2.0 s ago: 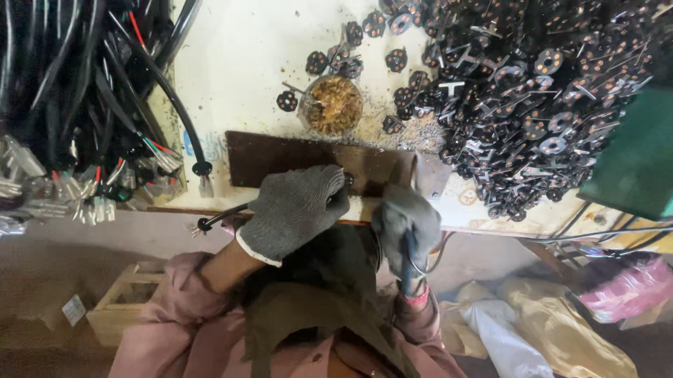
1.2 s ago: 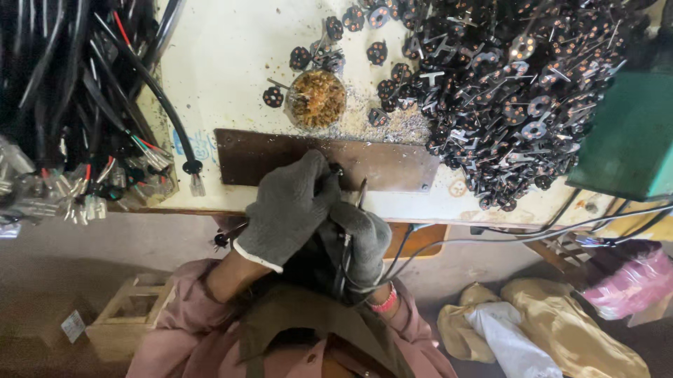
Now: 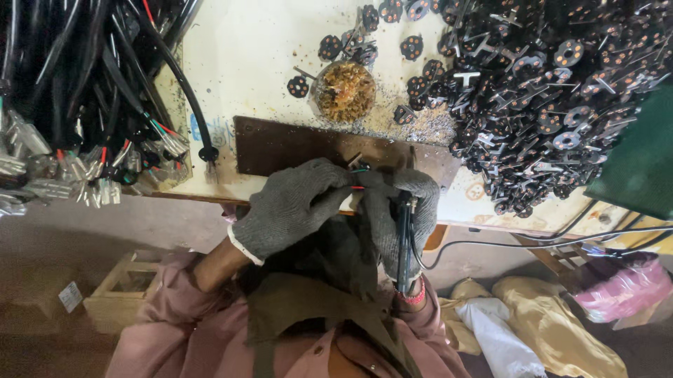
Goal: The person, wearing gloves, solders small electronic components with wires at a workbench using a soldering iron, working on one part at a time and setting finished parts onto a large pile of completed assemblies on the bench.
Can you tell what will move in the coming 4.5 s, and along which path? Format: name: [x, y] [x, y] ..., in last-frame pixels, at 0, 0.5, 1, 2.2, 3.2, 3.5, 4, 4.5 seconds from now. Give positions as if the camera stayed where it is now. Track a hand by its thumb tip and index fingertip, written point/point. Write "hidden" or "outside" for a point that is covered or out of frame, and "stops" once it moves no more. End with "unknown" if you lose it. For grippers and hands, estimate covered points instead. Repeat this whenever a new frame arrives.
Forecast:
soldering iron with blue handle: [405, 220] [417, 230] [416, 222] [386, 216] [384, 211] [385, 208] [387, 207] [390, 241]
black cable with coloured wires: [347, 181] [320, 155] [299, 104] [347, 193] [340, 185] [229, 203] [227, 198] [232, 193]
round black contact disc: [359, 165] [325, 139] [301, 84] [359, 174] [359, 173] [362, 167] [363, 165] [355, 174]
left hand: [344, 194]/[345, 182] [327, 162]/[317, 151] [308, 130]/[301, 116] [344, 196]/[353, 180] [343, 188]/[345, 181] [336, 178]/[347, 166] [344, 180]/[341, 168] [346, 183]/[343, 166]
right hand: [367, 194]/[389, 178] [381, 197]/[416, 194] [387, 185]/[417, 187] [348, 200]/[380, 175] [348, 190]/[382, 167] [347, 187]/[384, 167] [349, 189]/[380, 165] [373, 216]/[379, 206]

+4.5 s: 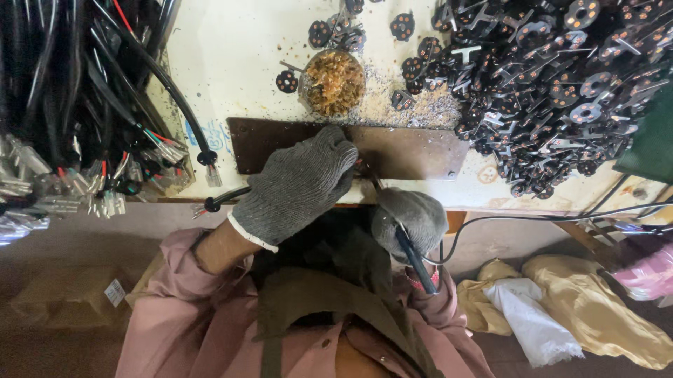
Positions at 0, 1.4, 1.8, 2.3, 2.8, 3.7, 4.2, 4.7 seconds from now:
soldering iron with blue handle: [401, 231] [399, 231] [391, 230] [391, 229] [435, 219] [454, 216] [403, 203] [384, 204]
black cable with coloured wires: [236, 193] [241, 202] [243, 202] [242, 202] [239, 203] [224, 207] [226, 206] [242, 201]
round black contact disc: [359, 165] hidden [361, 171] [358, 170] [354, 162] [335, 158] [334, 158] hidden
left hand: [349, 174]/[345, 157] [351, 177]/[343, 167] [351, 179]/[345, 170] [352, 176]/[344, 169] [343, 175]/[340, 165] [326, 168]/[326, 162] [329, 169]/[327, 160] [355, 181]/[348, 170]
right hand: [381, 206]/[387, 195] [389, 224]/[394, 200] [369, 216]/[374, 209] [379, 216]/[377, 203] [412, 203]/[412, 197] [407, 164]/[435, 151] [400, 169]/[400, 151] [375, 176]/[387, 171]

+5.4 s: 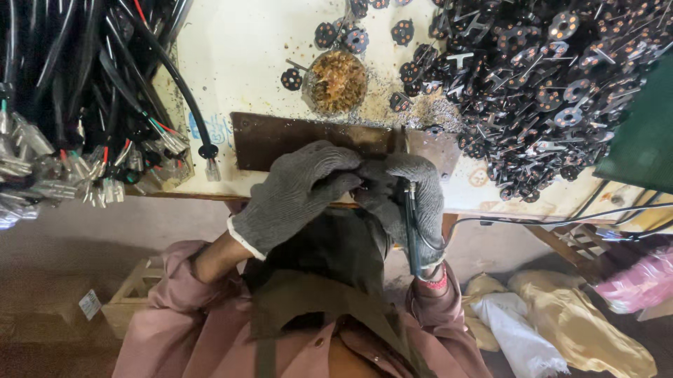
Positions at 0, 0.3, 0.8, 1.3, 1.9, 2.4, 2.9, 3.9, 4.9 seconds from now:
soldering iron with blue handle: [410, 205] [392, 203] [389, 202] [388, 201] [402, 234] [396, 233] [393, 235] [394, 233] [421, 215]
black cable with coloured wires: [352, 189] [235, 207] [237, 208] [246, 208] [247, 207] [248, 207] [252, 213] [249, 219] [244, 216]
round black contact disc: hidden [358, 162] [363, 164] [364, 163] [360, 171] [356, 171] [355, 176] [354, 173] [353, 168]
left hand: [354, 184]/[354, 155] [349, 179]/[349, 163] [354, 185]/[346, 164] [356, 195]/[348, 169] [357, 187]/[344, 177] [353, 185]/[344, 172] [354, 198]/[346, 168] [355, 194]/[347, 168] [354, 185]/[348, 168]
right hand: [366, 201]/[389, 170] [368, 186]/[382, 167] [367, 181]/[380, 162] [362, 181]/[380, 163] [376, 207]/[388, 190] [375, 216]/[380, 201] [372, 217]/[379, 207] [370, 217]/[376, 206] [413, 187]/[417, 179]

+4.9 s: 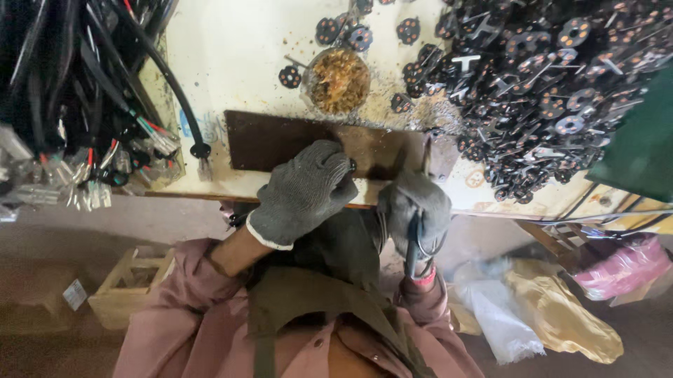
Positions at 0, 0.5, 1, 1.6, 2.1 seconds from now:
soldering iron with blue handle: [417, 215] [416, 228] [376, 205] [440, 252] [401, 193]
round black contact disc: [350, 166] [333, 159] [335, 158] [363, 166] hidden
left hand: [350, 183]/[345, 166] [332, 172]/[325, 160] [332, 170]/[329, 156] [359, 185]/[357, 169] [357, 187]/[351, 170]
right hand: [410, 187]/[414, 178] [402, 175]/[412, 182] [383, 174]/[383, 159] [409, 195]/[414, 188] [379, 170]/[388, 155]

